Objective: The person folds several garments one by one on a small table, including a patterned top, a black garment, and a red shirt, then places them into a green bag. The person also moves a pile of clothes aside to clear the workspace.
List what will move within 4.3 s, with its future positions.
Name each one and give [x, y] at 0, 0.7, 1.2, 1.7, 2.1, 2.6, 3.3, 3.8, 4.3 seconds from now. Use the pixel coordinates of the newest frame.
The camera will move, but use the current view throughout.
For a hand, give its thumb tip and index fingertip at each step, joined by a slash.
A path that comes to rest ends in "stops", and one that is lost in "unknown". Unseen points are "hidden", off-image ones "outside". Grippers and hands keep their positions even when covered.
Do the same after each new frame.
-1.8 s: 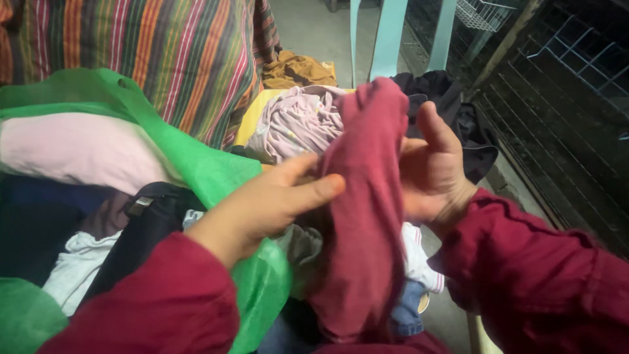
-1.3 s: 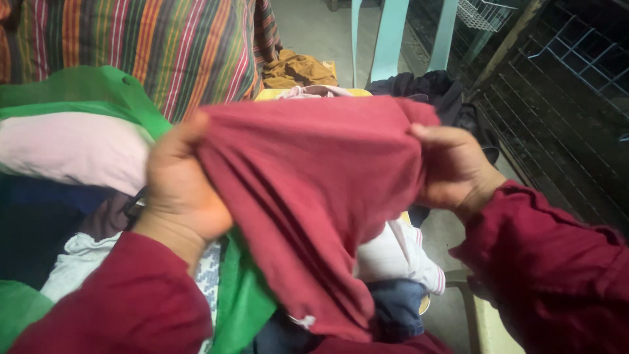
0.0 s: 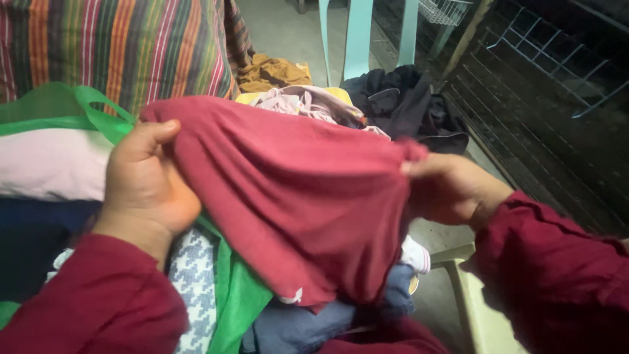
red shirt: [295, 192] [342, 205] [354, 200] [346, 218] [349, 205] [394, 177] [421, 197] [415, 167] [429, 161]
left hand: [172, 124]/[180, 103] [191, 164]/[207, 149] [178, 174]/[188, 166] [198, 234]/[196, 196] [166, 165]/[152, 150] [201, 88]/[216, 83] [399, 164]/[386, 59] [321, 169]/[344, 152] [385, 131]/[357, 121]
right hand: [403, 174]/[375, 146] [466, 176]/[432, 138] [492, 161]/[463, 115] [481, 159]/[458, 145] [484, 153]/[471, 148] [555, 58]/[558, 40] [430, 131]/[415, 130] [473, 93]/[459, 87] [503, 89]/[502, 49]

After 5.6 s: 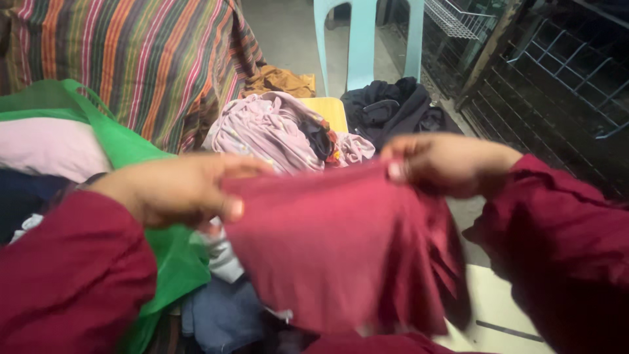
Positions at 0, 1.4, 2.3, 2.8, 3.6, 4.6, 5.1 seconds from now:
red shirt: [339, 246] [310, 233] [324, 227] [327, 101] [278, 134] [278, 134] [276, 106]
left hand: [246, 215]/[275, 186] [240, 232]/[243, 218] [282, 235]/[290, 217] [269, 77]/[291, 81] [223, 177]/[240, 154] [229, 174]/[233, 165] [223, 115]/[232, 105]
right hand: [389, 171]/[383, 173] [367, 225]/[354, 226] [370, 202]/[358, 194] [370, 54]/[371, 32] [334, 168]/[333, 159] [340, 160]/[333, 153] [333, 88]/[331, 76]

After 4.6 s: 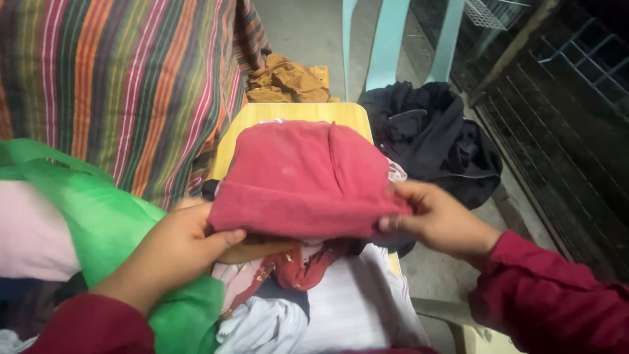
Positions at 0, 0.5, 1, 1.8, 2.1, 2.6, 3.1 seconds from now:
red shirt: [307, 182] [308, 149] [317, 195] [307, 151] [306, 170] [314, 155] [329, 123]
left hand: [243, 234]/[246, 218] [239, 164]/[249, 145] [254, 234]/[261, 219] [290, 136]/[267, 108] [284, 199]/[251, 169] [273, 181]/[277, 161] [286, 129]/[273, 118]
right hand: [385, 222]/[374, 209] [381, 127]/[380, 108] [382, 200]/[374, 179] [311, 140]/[305, 103] [334, 178]/[334, 153] [319, 202]/[301, 148] [337, 82]/[315, 81]

